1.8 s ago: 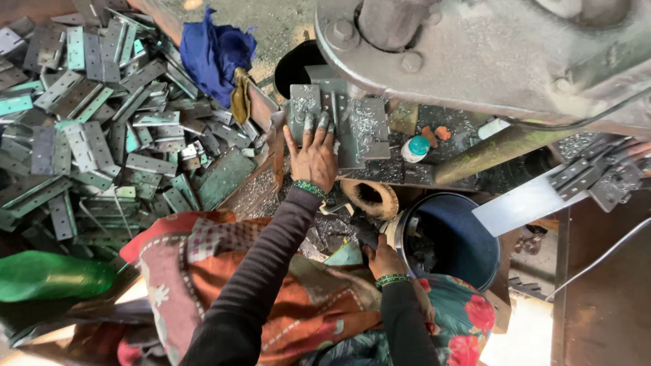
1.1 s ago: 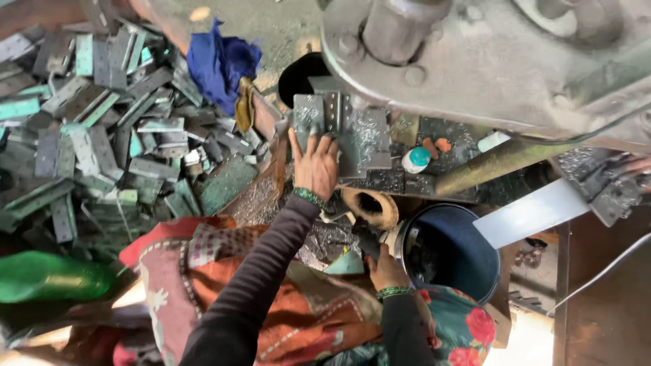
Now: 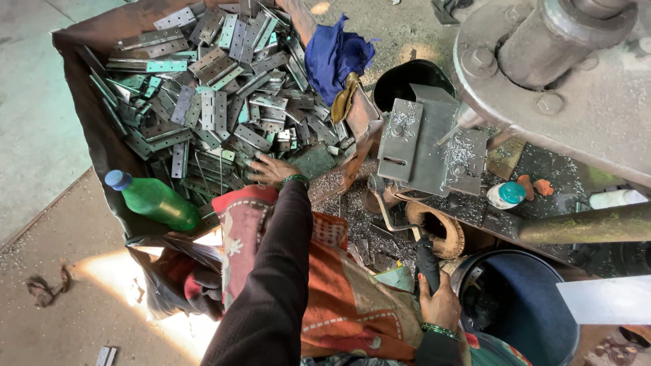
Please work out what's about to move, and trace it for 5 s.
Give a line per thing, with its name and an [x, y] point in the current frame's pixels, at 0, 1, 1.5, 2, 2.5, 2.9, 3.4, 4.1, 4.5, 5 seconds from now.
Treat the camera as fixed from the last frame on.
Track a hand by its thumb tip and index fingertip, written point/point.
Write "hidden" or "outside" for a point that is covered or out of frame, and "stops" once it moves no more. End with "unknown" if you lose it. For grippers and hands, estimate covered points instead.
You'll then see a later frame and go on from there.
left hand: [287, 165]/[253, 146] [321, 161]/[299, 151] [306, 146]/[299, 136] [309, 170]/[311, 153] [317, 167]/[302, 152] [309, 168]/[307, 162] [314, 164]/[311, 155] [313, 170]/[308, 163] [314, 158]/[308, 152] [308, 150]/[303, 141]

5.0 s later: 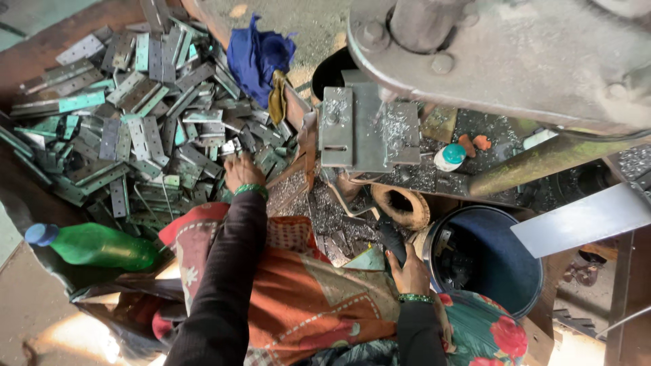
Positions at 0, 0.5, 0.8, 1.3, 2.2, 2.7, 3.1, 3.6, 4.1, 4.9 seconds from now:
greenish steel hinge: hidden hidden hidden hidden [361, 148] [369, 149] [360, 153] [369, 139] [372, 129] [370, 112]
left hand: [256, 157]/[249, 149] [262, 161]/[254, 159] [266, 168]/[259, 151] [259, 155]/[255, 148] [362, 158]/[348, 133] [360, 152]/[350, 127] [360, 184]/[354, 152] [366, 166]/[365, 143] [367, 154]/[366, 133] [363, 146]/[363, 131]
right hand: [389, 253]/[405, 245] [389, 253]/[407, 243] [391, 254]/[408, 244] [392, 254]/[408, 245] [388, 251]/[404, 244] [388, 251]/[402, 243] [388, 252]/[402, 245] [394, 254]/[410, 243] [404, 254]/[420, 241] [396, 255]/[411, 241]

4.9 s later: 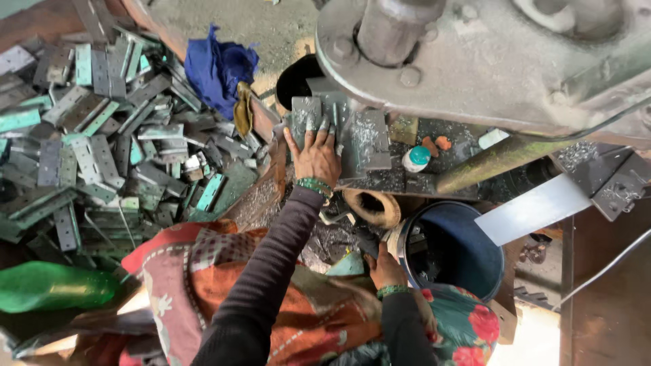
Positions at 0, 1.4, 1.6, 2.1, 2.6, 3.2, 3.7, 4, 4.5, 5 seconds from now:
steel hinge with holes: hidden [348, 171] [343, 153] [339, 152] [337, 148] [335, 143] [334, 133] [336, 131] [334, 121] [336, 111]
left hand: [330, 153]/[328, 138] [344, 171]/[347, 159] [347, 169]/[339, 153] [341, 181]/[335, 152] [339, 181]/[340, 145] [335, 171]/[328, 146] [329, 161]/[329, 142] [331, 166]/[330, 146] [328, 158]/[326, 135] [329, 144]/[329, 127]

